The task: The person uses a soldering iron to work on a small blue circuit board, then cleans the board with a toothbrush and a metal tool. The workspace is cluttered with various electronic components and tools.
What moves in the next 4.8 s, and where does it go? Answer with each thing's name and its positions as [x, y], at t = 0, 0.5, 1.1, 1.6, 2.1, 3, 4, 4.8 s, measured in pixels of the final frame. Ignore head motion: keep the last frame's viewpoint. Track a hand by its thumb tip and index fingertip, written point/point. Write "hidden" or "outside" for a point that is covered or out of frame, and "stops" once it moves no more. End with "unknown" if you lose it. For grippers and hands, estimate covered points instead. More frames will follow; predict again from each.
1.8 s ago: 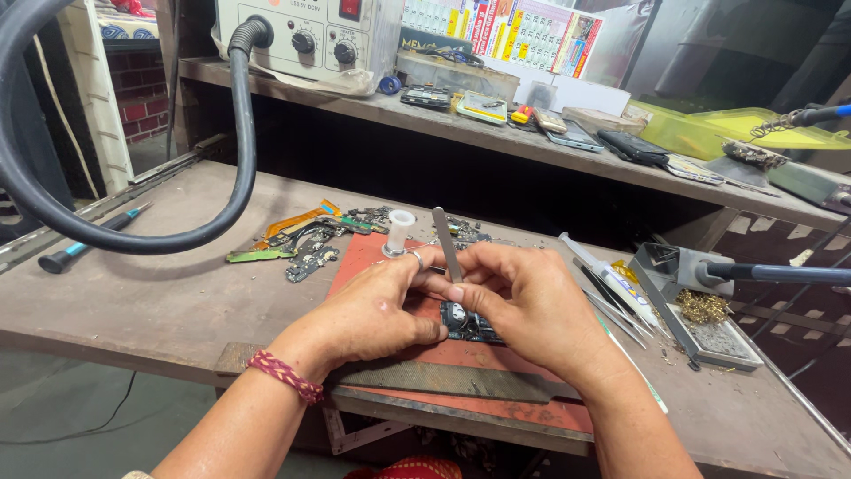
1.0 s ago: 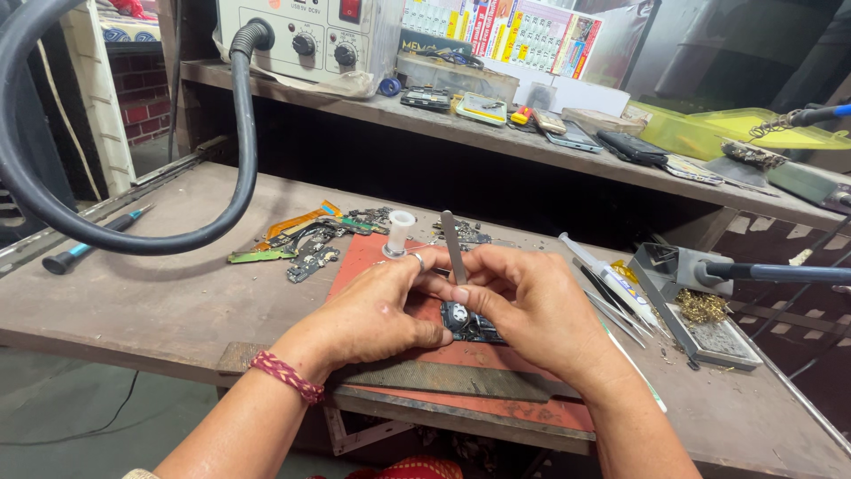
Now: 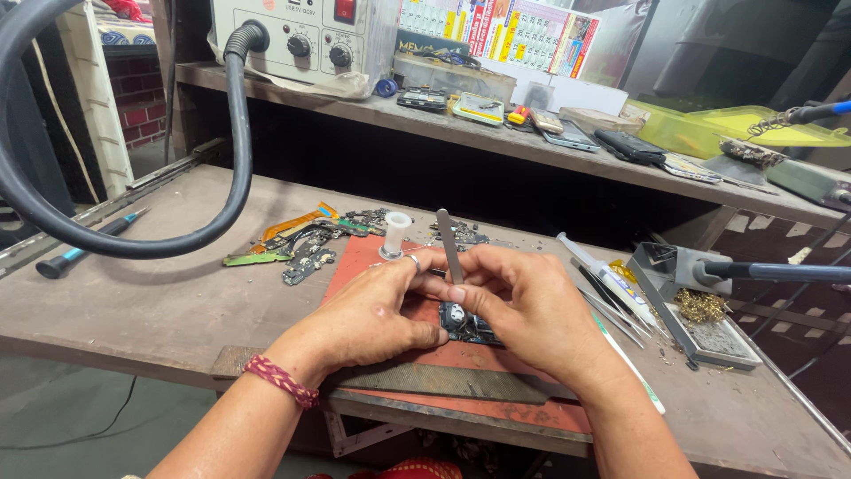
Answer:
curved metal tweezers: [453, 261] [451, 264] [449, 251] [432, 250] [439, 265] [432, 264] [430, 265] [424, 261]
left hand: [438, 336]/[460, 265] [436, 337]/[456, 274] [450, 270]/[456, 246] [434, 246]/[435, 240] [444, 263]/[440, 260] [440, 258]/[436, 255] [435, 260]/[431, 258] [430, 257]/[424, 253]
right hand: [450, 293]/[446, 277] [451, 299]/[440, 281] [454, 281]/[452, 268] [473, 265]/[467, 261] [481, 270]/[478, 268] [468, 346]/[462, 293] [481, 348]/[462, 293] [474, 351]/[463, 303]

